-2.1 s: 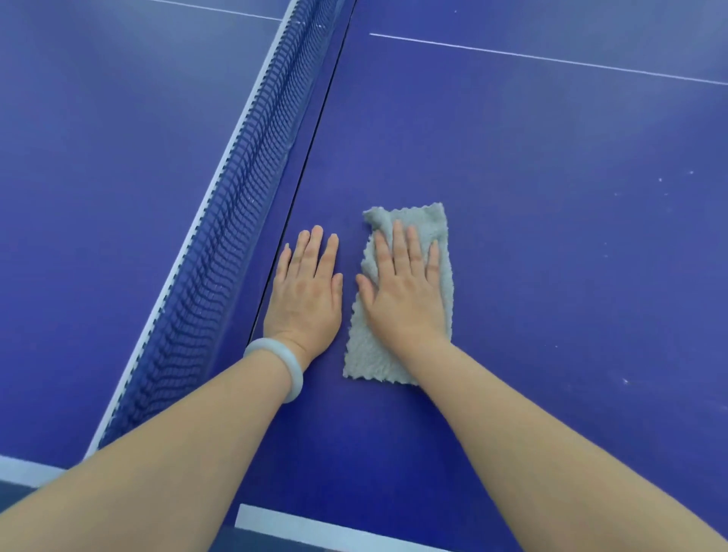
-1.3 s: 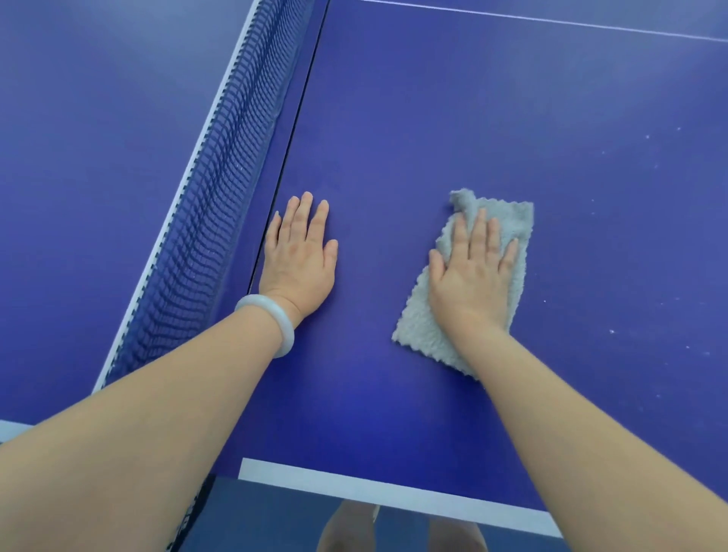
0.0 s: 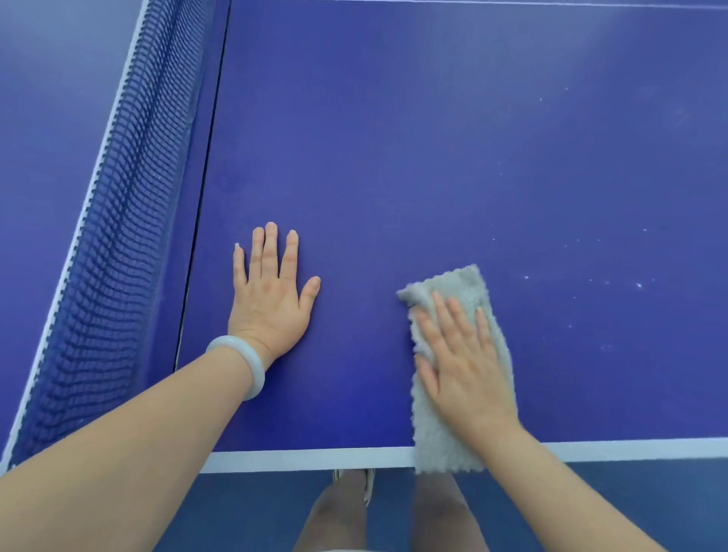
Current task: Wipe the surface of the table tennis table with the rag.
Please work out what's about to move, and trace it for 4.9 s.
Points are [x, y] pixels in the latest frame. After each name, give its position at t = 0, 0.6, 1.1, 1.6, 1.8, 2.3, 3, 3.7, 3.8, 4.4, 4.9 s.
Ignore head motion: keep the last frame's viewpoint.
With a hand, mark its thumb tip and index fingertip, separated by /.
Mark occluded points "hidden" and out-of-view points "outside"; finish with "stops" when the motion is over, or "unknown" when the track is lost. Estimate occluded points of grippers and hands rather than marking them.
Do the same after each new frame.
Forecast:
light blue-gray rag: [461, 369] [541, 343] [542, 250] [526, 254] [469, 317] [533, 225] [487, 166] [456, 134] [486, 121] [573, 170] [603, 114]
left hand: [312, 275]/[285, 233] [389, 228]/[365, 190] [389, 226]/[366, 192] [361, 210]/[340, 180] [351, 210]/[325, 177] [372, 196]/[350, 167] [415, 152]/[374, 122] [411, 150]/[371, 125] [412, 150]/[372, 125] [497, 125]/[468, 89] [495, 122]/[467, 90]
right hand: [426, 351]/[427, 307] [507, 326]/[504, 283] [508, 235]/[509, 198] [501, 228]/[514, 196] [436, 298]/[445, 257] [511, 194]/[533, 167] [460, 143]/[468, 113] [427, 116]/[428, 85] [461, 101]/[464, 72] [545, 145]/[556, 114] [590, 82]/[610, 65]

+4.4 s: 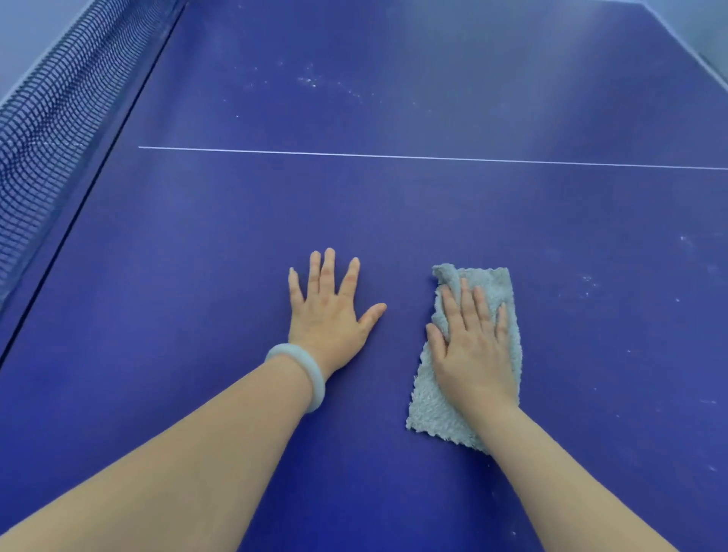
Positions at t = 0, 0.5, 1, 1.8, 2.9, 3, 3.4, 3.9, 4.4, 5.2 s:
light blue-gray rag: [470, 356] [508, 276] [449, 199] [481, 338] [473, 479] [489, 457] outside outside outside outside
left hand: [380, 303]/[351, 256] [377, 299]/[352, 256] [377, 299]/[352, 257] [371, 321]/[347, 278] [298, 481]/[279, 411] [299, 481]/[279, 411] [298, 480]/[278, 413] [298, 479]/[278, 414] [297, 480]/[278, 413] [468, 490]/[416, 421]
right hand: [435, 325]/[449, 286] [490, 244]/[511, 224] [426, 178]/[438, 157] [456, 305]/[482, 275] [439, 445]/[462, 395] [465, 416]/[500, 383] [461, 513]/[479, 453] outside outside outside/[645, 542]

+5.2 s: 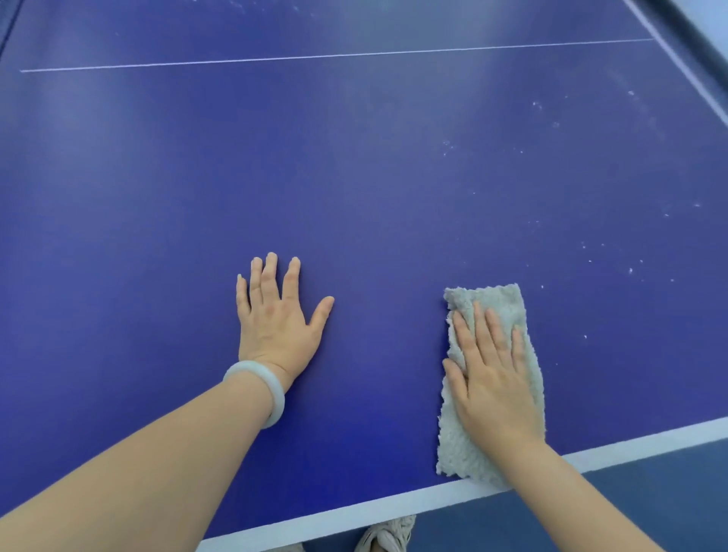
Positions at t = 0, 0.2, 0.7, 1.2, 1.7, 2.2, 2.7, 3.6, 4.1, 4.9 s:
light blue-gray rag: [490, 384] [424, 379] [447, 358] [481, 344] [518, 304] [554, 368] [585, 349] [461, 327] [498, 247] [406, 176]
left hand: [325, 295]/[290, 260] [323, 294]/[289, 259] [324, 292]/[291, 259] [321, 293]/[289, 261] [323, 297]/[291, 264] [430, 294]/[408, 255] [429, 293]/[408, 256] [410, 284]/[403, 259] [358, 187]/[326, 161] [353, 182]/[323, 157]
right hand: [452, 359]/[462, 313] [382, 371]/[372, 327] [410, 340]/[414, 299] [455, 318]/[466, 282] [489, 279]/[498, 246] [522, 354]/[507, 314] [551, 328]/[546, 289] [428, 301]/[431, 268] [474, 224]/[477, 193] [375, 163]/[368, 136]

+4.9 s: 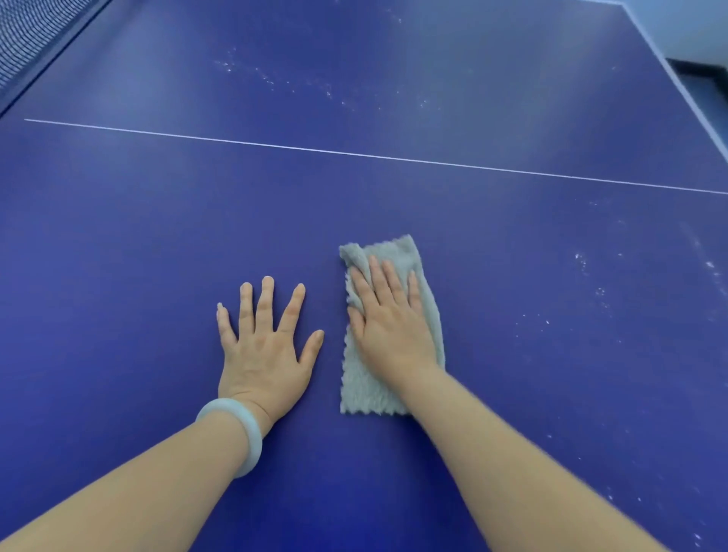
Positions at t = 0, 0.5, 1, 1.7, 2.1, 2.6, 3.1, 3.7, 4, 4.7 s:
light blue-gray rag: [390, 327] [441, 350] [462, 272] [492, 213] [443, 238] [500, 355] [469, 364] [420, 436] [495, 439] outside
left hand: [316, 330]/[295, 284] [315, 328]/[294, 287] [366, 275]/[342, 238] [364, 271]/[341, 237] [366, 270]/[340, 236] [362, 273]/[340, 239] [316, 450]/[311, 390] [316, 450]/[311, 386] [319, 454]/[312, 384] [326, 460]/[311, 386]
right hand: [354, 305]/[357, 266] [411, 318]/[422, 278] [433, 249]/[434, 215] [473, 186]/[490, 167] [420, 216]/[432, 187] [474, 317]/[515, 292] [436, 331]/[455, 291] [383, 402]/[408, 356] [470, 395]/[498, 360] outside/[366, 534]

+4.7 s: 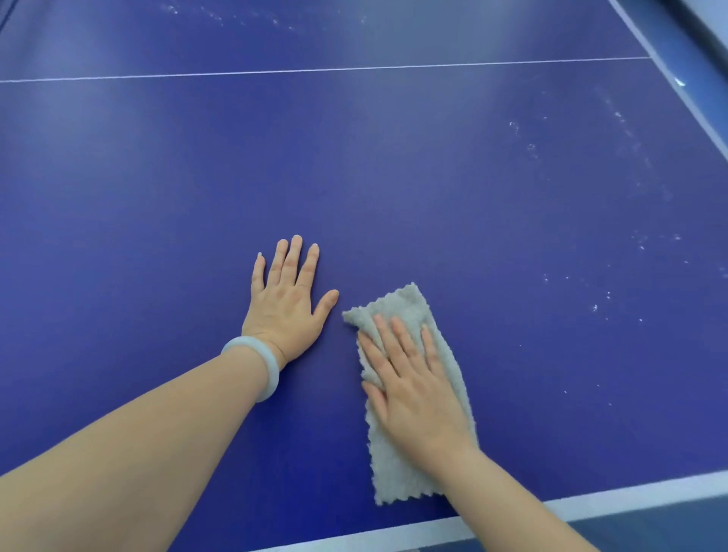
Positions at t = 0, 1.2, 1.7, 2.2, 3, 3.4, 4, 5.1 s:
light blue-gray rag: [413, 394] [507, 392] [552, 361] [572, 361] [585, 434] [595, 383] [630, 312] [670, 371]
left hand: [331, 288]/[309, 244] [420, 376]/[388, 329] [418, 376]/[387, 329] [418, 377]/[387, 330] [444, 358]/[406, 321] [478, 298]/[445, 263] [477, 296]/[445, 262] [528, 304]/[485, 269]
right hand: [371, 377]/[370, 333] [472, 360]/[485, 317] [520, 332]/[527, 291] [543, 332]/[553, 293] [544, 426]/[527, 378] [558, 375]/[529, 338] [606, 282]/[618, 249] [635, 347]/[630, 305]

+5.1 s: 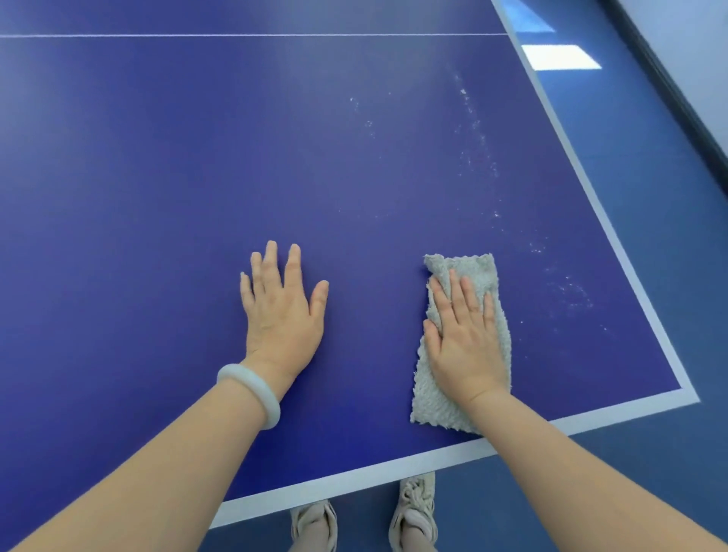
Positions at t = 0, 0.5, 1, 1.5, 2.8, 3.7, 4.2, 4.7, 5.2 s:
light blue-gray rag: [462, 343] [539, 358] [579, 337] [624, 307] [546, 323] [452, 274] [367, 266] [331, 206] [319, 179]
left hand: [318, 283]/[287, 248] [406, 319]/[366, 282] [408, 316]/[367, 280] [410, 316]/[368, 280] [411, 316]/[371, 277] [332, 270]/[302, 241] [256, 252]/[223, 223] stops
right hand: [432, 321]/[438, 280] [505, 348]/[485, 312] [547, 325]/[525, 294] [592, 296]/[573, 265] [513, 306]/[509, 268] [419, 261]/[410, 225] [331, 265]/[310, 238] [296, 202]/[279, 175] [286, 170]/[275, 143]

